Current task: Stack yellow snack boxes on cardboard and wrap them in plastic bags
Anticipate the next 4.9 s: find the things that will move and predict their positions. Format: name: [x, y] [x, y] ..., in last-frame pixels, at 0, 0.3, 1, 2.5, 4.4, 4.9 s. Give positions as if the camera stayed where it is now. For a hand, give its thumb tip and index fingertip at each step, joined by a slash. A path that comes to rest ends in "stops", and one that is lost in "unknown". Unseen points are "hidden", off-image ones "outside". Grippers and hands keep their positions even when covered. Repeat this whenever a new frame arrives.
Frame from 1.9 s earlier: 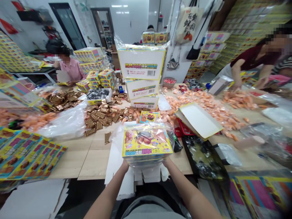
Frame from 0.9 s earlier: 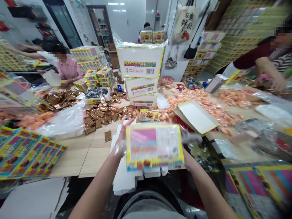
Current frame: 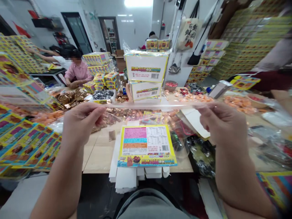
thin clear plastic strip: [153, 106] [152, 104] [127, 113] [120, 113] hidden hidden
left hand: [107, 107]/[106, 110] [119, 111]/[118, 112] [125, 118]/[129, 117] [119, 113]/[120, 116] [155, 141]/[167, 115] [159, 136]/[160, 139]
right hand: [196, 106]/[193, 110] [184, 103]/[186, 102] [134, 109]/[133, 114] [122, 112]/[124, 115] unknown

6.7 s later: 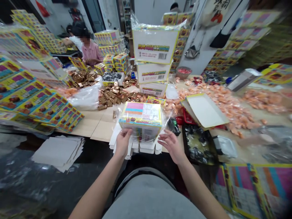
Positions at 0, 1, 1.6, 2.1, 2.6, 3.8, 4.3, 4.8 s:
pack of yellow snack boxes in clear plastic bag: [142, 120] [142, 116] [136, 112] [135, 113] [133, 114] [134, 113] [134, 108] [133, 103]
left hand: [131, 130]/[129, 131] [131, 125]/[129, 127] [128, 121]/[127, 124] [82, 121]/[100, 121] [108, 127]/[106, 127] [100, 118]/[104, 115] [114, 108]/[115, 110] [120, 102]/[119, 103]
right hand: [168, 136]/[166, 131] [164, 120]/[164, 121] [158, 114]/[156, 115] unknown

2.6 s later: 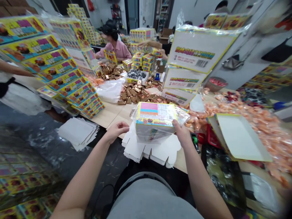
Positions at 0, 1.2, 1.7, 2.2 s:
pack of yellow snack boxes in clear plastic bag: [156, 120] [158, 119] [161, 116] [159, 111]
left hand: [130, 128]/[127, 127] [125, 118]/[128, 114] [138, 109]/[138, 111] [146, 105]/[144, 105]
right hand: [173, 119]/[171, 121] [175, 120]/[174, 120] [176, 119]/[173, 124] [156, 126]/[153, 126]

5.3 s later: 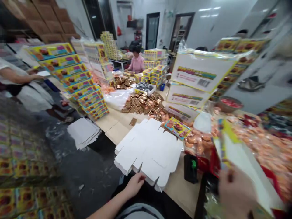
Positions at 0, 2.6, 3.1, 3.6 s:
white cardboard tray with yellow edges: [227, 145] [157, 146] stops
bunch of yellow snack boxes: [60, 63] [84, 80] [152, 143] [170, 152]
left hand: [142, 181]/[145, 178] [70, 79]/[80, 82] [137, 146]/[144, 146] [155, 153]/[160, 142]

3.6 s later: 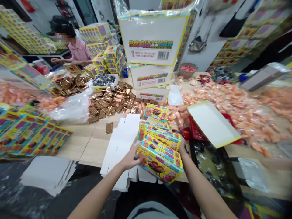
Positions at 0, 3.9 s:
bunch of yellow snack boxes: [159, 152] [159, 123]
left hand: [145, 159]/[145, 142] [141, 112]/[146, 111]
right hand: [177, 133]/[173, 134] [176, 125]/[175, 120]

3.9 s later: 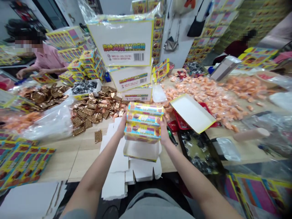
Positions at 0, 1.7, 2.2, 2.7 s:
bunch of yellow snack boxes: [144, 122] [117, 146] stops
bunch of yellow snack boxes: hidden outside outside [120, 187]
left hand: [126, 115]/[131, 113] outside outside [104, 211]/[99, 179]
right hand: [160, 122]/[160, 117] outside/[2, 152] outside [126, 199]/[131, 183]

